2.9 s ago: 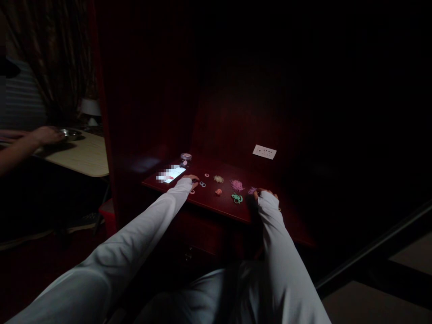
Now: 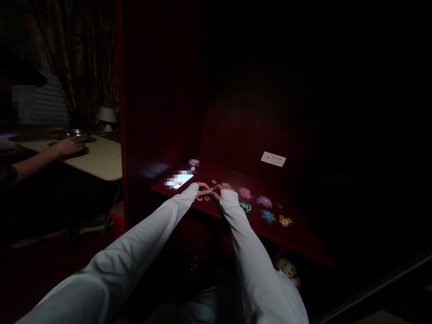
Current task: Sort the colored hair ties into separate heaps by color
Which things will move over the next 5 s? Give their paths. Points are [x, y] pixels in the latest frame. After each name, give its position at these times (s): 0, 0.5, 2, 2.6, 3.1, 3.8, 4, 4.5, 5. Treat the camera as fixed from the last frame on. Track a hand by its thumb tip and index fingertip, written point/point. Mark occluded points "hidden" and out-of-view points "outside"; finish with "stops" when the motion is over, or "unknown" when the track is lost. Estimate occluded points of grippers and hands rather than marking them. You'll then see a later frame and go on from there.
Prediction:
pink hair tie: [211, 190] [215, 179] stops
pink hair tie: [200, 198] [200, 198] [198, 200] [202, 198] [216, 179] stops
pink hair tie: hidden hidden hidden hidden hidden hidden hidden [198, 189] [217, 191]
left hand: [213, 191]/[209, 192] [214, 182]/[212, 181] [195, 202]/[198, 202] [202, 197]/[201, 199] [217, 177]/[216, 179] [195, 180]/[197, 180] [189, 189]/[191, 188] [196, 189]/[196, 191] [215, 190]/[215, 190]
right hand: [213, 191]/[214, 190] [231, 191]/[230, 190] [231, 195]/[231, 199] [226, 197]/[224, 195] [224, 196]/[222, 193] [227, 199]/[227, 200] [225, 197]/[224, 200] [223, 196]/[221, 196] [219, 189]/[216, 191]

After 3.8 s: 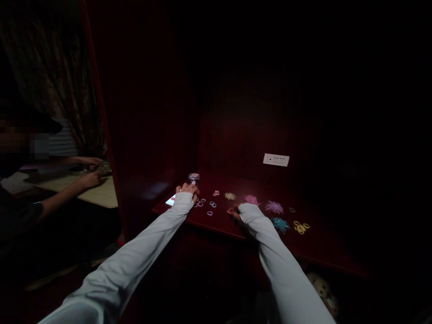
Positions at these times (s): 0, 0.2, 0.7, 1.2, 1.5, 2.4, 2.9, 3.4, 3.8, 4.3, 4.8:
pink hair tie: hidden hidden [200, 204] [219, 203] [228, 204] [210, 209] stops
left hand: [195, 195]/[199, 194] [191, 206]/[193, 204] [198, 204]/[198, 206] [218, 202]/[218, 202] [217, 211]/[220, 203] [207, 205]/[208, 201] [204, 202]/[206, 199] [201, 201]/[202, 201] [203, 205]/[203, 203] stops
right hand: [231, 211]/[231, 212] [229, 210]/[228, 212] [226, 208]/[224, 209] [221, 202]/[219, 203] [228, 201]/[226, 205] [213, 206]/[213, 206] [220, 207]/[220, 205] [242, 201]/[241, 203] [242, 202]/[240, 204] [240, 204]/[239, 206] [239, 204]/[239, 206]

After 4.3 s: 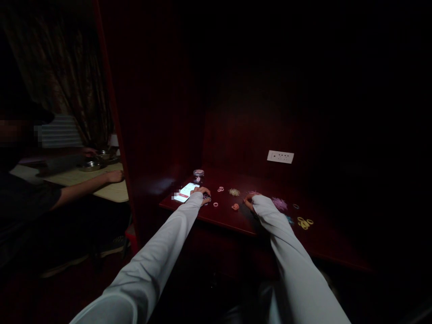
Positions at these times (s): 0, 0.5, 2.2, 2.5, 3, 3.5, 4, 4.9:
light blue hair tie: hidden hidden [217, 194] [221, 202] [219, 200] [223, 197] [218, 201] [231, 193]
light blue hair tie: hidden hidden hidden hidden [218, 200] [216, 197] [217, 200] [231, 194]
left hand: [207, 200]/[209, 197] [207, 200]/[207, 197] [216, 193]/[215, 195] [221, 204]/[221, 205] [219, 197]/[219, 198] [218, 197]/[216, 196] [216, 202]/[218, 200] [210, 195]/[213, 193]

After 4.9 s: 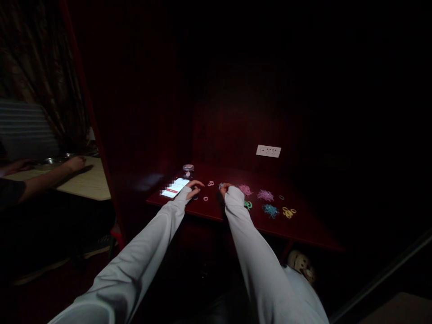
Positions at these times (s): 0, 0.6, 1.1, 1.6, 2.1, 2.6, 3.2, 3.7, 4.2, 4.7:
pink hair tie: [206, 198] [207, 202] [209, 199] [209, 198] [212, 183] stops
light blue hair tie: [221, 186] [220, 187] [220, 189] hidden hidden hidden [209, 196] [205, 197] stops
light blue hair tie: [221, 187] [220, 188] [220, 190] hidden hidden hidden [209, 197] [205, 197] stops
left hand: [200, 189]/[202, 187] [204, 199]/[204, 198] [212, 201]/[206, 201] [213, 197]/[206, 198] [213, 181]/[211, 182] [213, 186]/[216, 183] [209, 196]/[209, 197] [203, 195]/[206, 195] [189, 197]/[195, 193] [192, 198]/[196, 198]
right hand: [222, 188]/[220, 190] [221, 188]/[220, 191] [220, 190]/[221, 192] [220, 191]/[221, 193] [220, 192]/[221, 195] [218, 193]/[219, 195] [211, 197]/[212, 198] [213, 200]/[213, 198] [213, 204]/[212, 200] [214, 204]/[211, 199]

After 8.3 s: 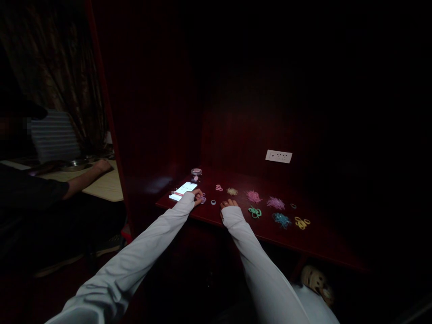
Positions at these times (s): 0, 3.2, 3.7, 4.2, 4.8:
purple hair tie: [203, 199] [211, 202] [214, 202] [214, 208] [214, 207]
purple hair tie: [203, 196] [212, 200] [215, 196] [218, 195] [254, 186]
left hand: [203, 200]/[201, 198] [211, 201]/[209, 202] [209, 202]/[209, 201] [210, 198]/[207, 199] [214, 210]/[211, 205]
right hand: [222, 211]/[220, 205] [211, 200]/[210, 201] [213, 195]/[214, 198] [216, 193]/[220, 195] [251, 179]/[256, 188]

